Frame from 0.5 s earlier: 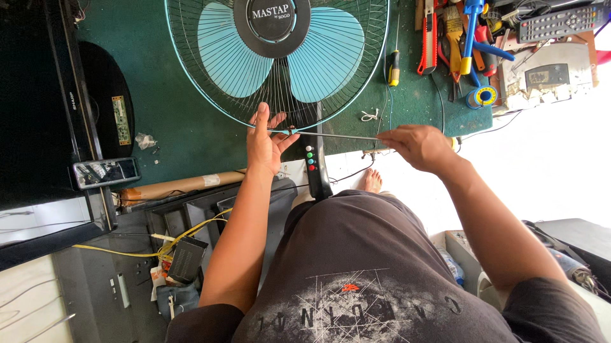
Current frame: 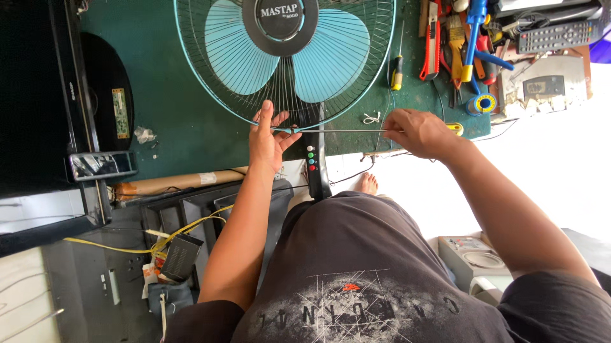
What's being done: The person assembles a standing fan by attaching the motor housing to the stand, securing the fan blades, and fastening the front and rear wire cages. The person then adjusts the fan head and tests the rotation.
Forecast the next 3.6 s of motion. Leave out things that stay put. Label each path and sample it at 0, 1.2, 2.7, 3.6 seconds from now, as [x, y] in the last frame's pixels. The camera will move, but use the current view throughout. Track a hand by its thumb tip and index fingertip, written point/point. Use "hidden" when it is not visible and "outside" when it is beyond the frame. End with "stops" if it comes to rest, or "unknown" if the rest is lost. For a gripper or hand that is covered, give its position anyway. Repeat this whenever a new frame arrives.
standing fan with blue blades and wire cage: [280, 19] [286, 19] [291, 14] [286, 37]
long screwdriver with yellow and black handle: [377, 131] [379, 127] [411, 111] [411, 111]
left hand: [266, 103]/[268, 109] [269, 102]/[271, 108] [262, 104]/[250, 112] outside
right hand: [386, 135]/[391, 127] [379, 131]/[387, 124] [408, 33]/[407, 26] outside

